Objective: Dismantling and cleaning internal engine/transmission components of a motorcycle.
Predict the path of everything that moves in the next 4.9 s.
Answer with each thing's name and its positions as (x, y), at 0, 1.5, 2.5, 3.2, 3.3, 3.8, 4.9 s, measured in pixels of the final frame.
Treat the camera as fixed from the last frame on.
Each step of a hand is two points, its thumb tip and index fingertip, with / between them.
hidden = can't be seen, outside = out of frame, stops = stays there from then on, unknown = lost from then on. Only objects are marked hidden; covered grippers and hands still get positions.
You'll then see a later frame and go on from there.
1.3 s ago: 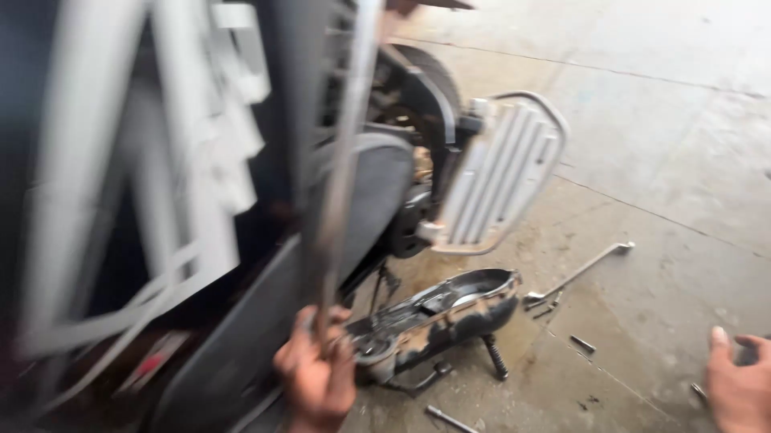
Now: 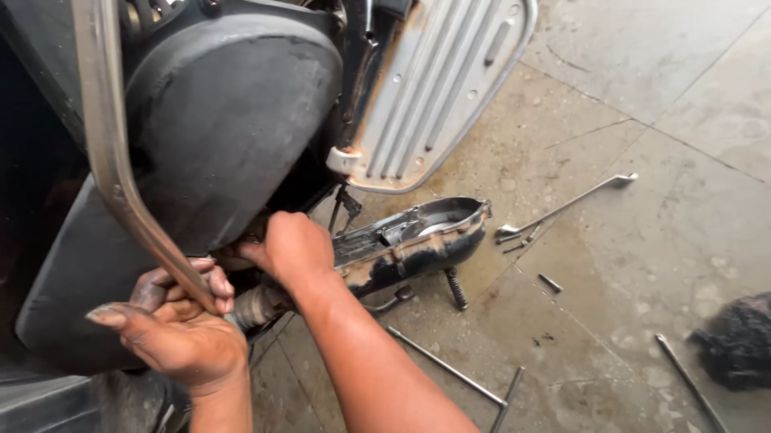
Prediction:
left hand: (91, 325)/(203, 278) (103, 309)/(200, 271) (141, 304)/(216, 285) (118, 325)/(209, 279) (119, 330)/(210, 282) (129, 329)/(224, 288) (161, 319)/(235, 281)
right hand: (239, 251)/(275, 241) (221, 251)/(249, 242) (268, 251)/(283, 251) (236, 255)/(266, 248) (236, 253)/(271, 248) (239, 255)/(267, 246) (255, 249)/(284, 245)

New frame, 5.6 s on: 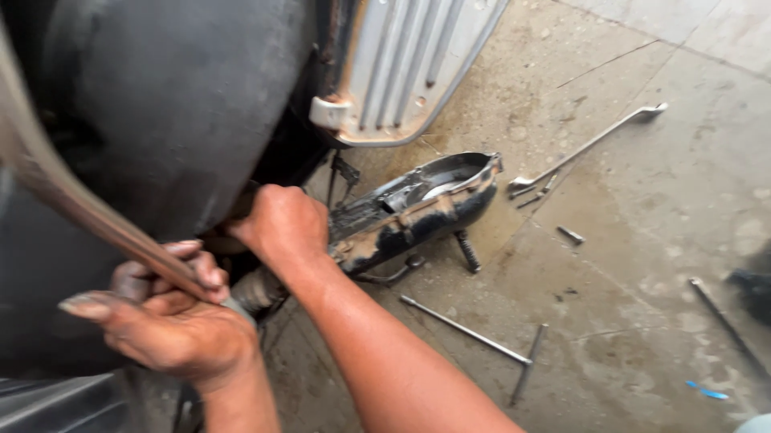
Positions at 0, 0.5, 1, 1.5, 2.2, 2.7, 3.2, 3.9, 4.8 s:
black metal transmission cover: (395, 219) (395, 219) (395, 219) (395, 219) (395, 219) (395, 219) (395, 219) (395, 219) (345, 274)
left hand: (77, 319)/(190, 264) (74, 317)/(188, 271) (92, 311)/(194, 270) (53, 314)/(181, 268) (21, 396)/(44, 332) (72, 432)/(73, 407) (82, 430)/(81, 409) (117, 417)/(58, 410) (120, 413)/(67, 398)
right hand: (224, 222)/(261, 215) (219, 224)/(255, 217) (225, 232)/(259, 220) (251, 240)/(284, 228) (223, 228)/(255, 252) (257, 215)/(276, 234) (278, 211)/(297, 226) (274, 219)/(297, 233) (412, 241)/(456, 249)

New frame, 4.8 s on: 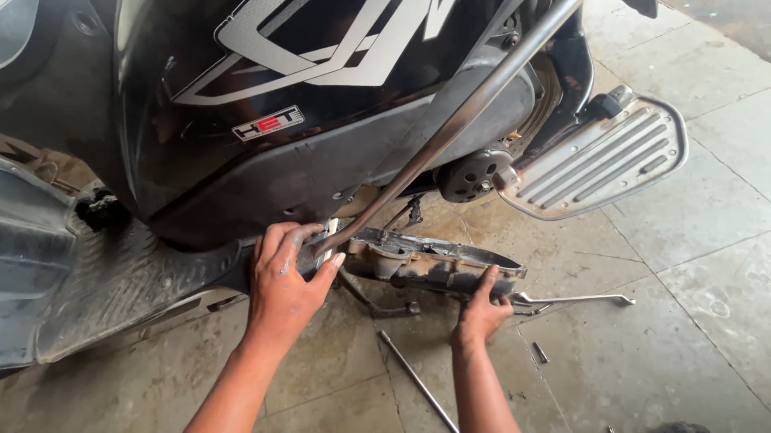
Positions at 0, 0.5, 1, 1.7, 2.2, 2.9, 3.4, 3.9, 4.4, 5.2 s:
right hand: (492, 269)/(499, 295) (500, 292)/(465, 291) (457, 318)/(454, 320) (496, 294)/(480, 287) (486, 184)/(476, 200) (486, 181)/(486, 190) (486, 179)/(479, 196) (465, 162)/(499, 165) (485, 151)/(503, 161) (489, 158)/(483, 161)

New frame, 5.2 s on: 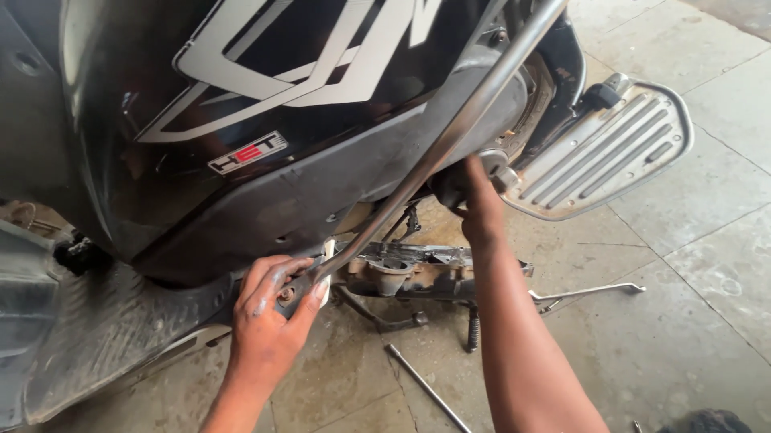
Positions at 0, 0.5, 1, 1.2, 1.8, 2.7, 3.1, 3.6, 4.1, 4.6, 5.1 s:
black drive belt: (412, 192) (412, 192) (404, 184) (405, 182) (405, 184) (405, 178) (403, 179) (406, 180) (407, 176) (409, 174) (407, 186)
right hand: (472, 162)/(467, 163) (445, 189)/(449, 190) (371, 202)/(373, 198) (368, 197)/(371, 192) (368, 206)/(372, 200) (375, 202)/(368, 188) (369, 208)/(367, 193) (375, 200)/(372, 184) (369, 204)/(364, 187) (392, 205)/(377, 184) (399, 204)/(399, 219)

